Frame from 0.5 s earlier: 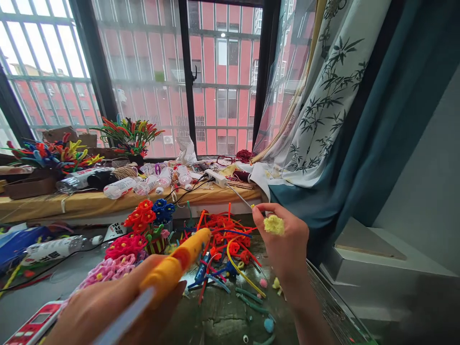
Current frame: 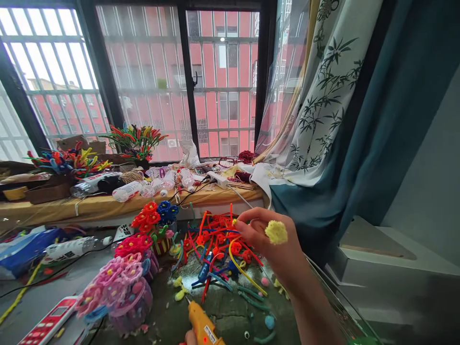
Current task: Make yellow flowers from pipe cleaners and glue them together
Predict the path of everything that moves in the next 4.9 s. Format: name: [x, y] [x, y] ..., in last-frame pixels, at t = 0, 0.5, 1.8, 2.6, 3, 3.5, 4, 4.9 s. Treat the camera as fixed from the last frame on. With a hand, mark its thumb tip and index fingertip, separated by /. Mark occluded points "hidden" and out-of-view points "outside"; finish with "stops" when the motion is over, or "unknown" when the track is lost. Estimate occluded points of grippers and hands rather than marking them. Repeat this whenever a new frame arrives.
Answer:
yellow pipe cleaner flower: [276, 232] [272, 255] [239, 250] [230, 252] stops
right hand: [235, 225]/[238, 232] [218, 257]/[225, 260] [216, 255]/[225, 268] [219, 254]/[225, 268] [215, 250]/[224, 268] [218, 252]/[224, 269] [210, 250]/[225, 267] [209, 240]/[226, 263]

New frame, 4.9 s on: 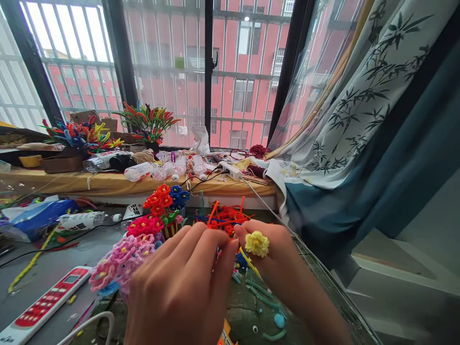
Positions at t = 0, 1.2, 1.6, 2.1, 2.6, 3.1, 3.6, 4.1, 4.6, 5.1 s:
yellow pipe cleaner flower: [257, 243] [253, 250] [257, 251] [254, 247] [265, 242] [256, 250] [239, 225] [230, 223] [235, 232] [235, 232]
left hand: [225, 247]/[224, 268] [236, 254]/[242, 254] [236, 257]/[243, 252] [240, 260]/[244, 254] [228, 246]/[233, 246] [238, 251]/[248, 248] [227, 235]/[235, 239] [227, 232]/[229, 233] [233, 238]/[239, 240] [235, 239]/[240, 243]
right hand: [235, 231]/[254, 258] [235, 235]/[246, 262] [237, 232]/[252, 261] [237, 233]/[253, 261] [239, 222]/[230, 239] [229, 235]/[227, 201] unknown

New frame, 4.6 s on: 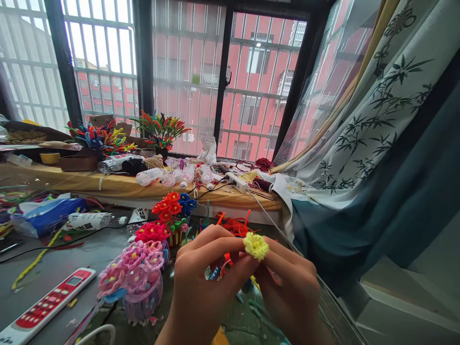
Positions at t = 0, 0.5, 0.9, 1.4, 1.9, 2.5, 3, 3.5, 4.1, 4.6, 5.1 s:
yellow pipe cleaner flower: [255, 246] [256, 246] [250, 235] [289, 279] [293, 289] [302, 301] stops
left hand: [251, 253]/[258, 255] [254, 253]/[260, 258] [250, 251]/[252, 245] [234, 244]/[239, 248] [218, 251]/[214, 262] [218, 254]/[212, 261] [214, 258]/[209, 262] [206, 261]/[198, 278] [197, 259]/[193, 276] [192, 261]/[194, 272] [194, 262]/[199, 267]
right hand: [248, 255]/[237, 272] [256, 253]/[244, 277] [255, 246]/[244, 256] [286, 278]/[272, 274] [294, 287]/[283, 285] [311, 310]/[307, 305] [312, 305]/[310, 304] [272, 314]/[279, 334] [278, 310]/[276, 306] [273, 310]/[269, 306] [289, 303]/[287, 300]

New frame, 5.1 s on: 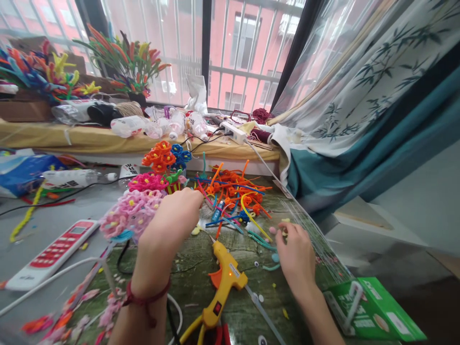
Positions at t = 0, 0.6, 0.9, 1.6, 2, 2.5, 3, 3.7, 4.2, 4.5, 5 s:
yellow pipe cleaner flower: [195, 231] [195, 231] [210, 228] [259, 216] [272, 223] [271, 226] [264, 224] [276, 214] [270, 216] [263, 217] [258, 219]
right hand: [279, 230]/[277, 228] [270, 232]/[264, 229] [261, 234]/[253, 231] [260, 228]/[253, 226] [264, 229]/[262, 238] [263, 230]/[262, 239] [260, 234]/[258, 245] [266, 229]/[261, 243] [261, 231]/[254, 242] [254, 234]/[246, 242] [252, 234]/[244, 242]

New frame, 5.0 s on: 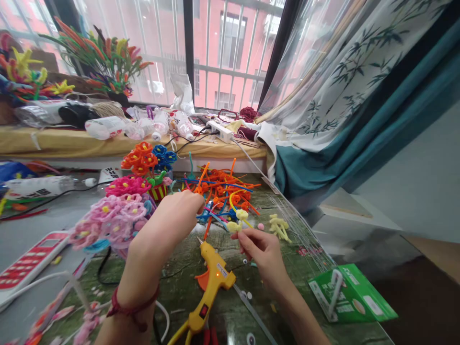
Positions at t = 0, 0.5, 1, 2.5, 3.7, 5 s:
yellow pipe cleaner flower: [240, 218] [249, 218] [250, 208] [227, 161] [228, 157] [234, 156]
left hand: [191, 210]/[197, 220] [237, 228]/[233, 237] [241, 212]/[234, 224] [214, 174]/[221, 177] [209, 174]/[226, 178] [212, 179]/[221, 183]
right hand: [237, 234]/[230, 243] [239, 233]/[232, 242] [249, 223]/[240, 229] [222, 176]/[222, 187] [226, 175]/[230, 191] [225, 176]/[224, 188]

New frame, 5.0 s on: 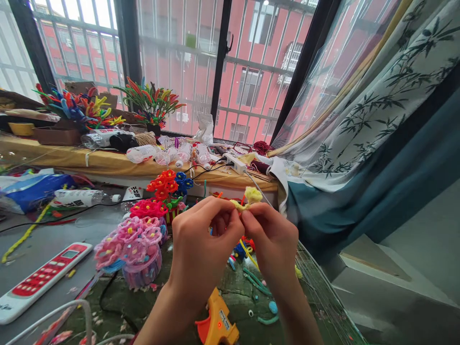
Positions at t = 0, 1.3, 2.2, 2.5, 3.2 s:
left hand: [230, 216]/[238, 222] [236, 205]/[235, 227] [236, 209]/[234, 220] [238, 212]/[237, 222] [249, 216]/[233, 235]
right hand: [242, 214]/[240, 225] [240, 218]/[240, 235] [239, 231]/[237, 239] [243, 225]/[242, 248] [240, 229]/[244, 223]

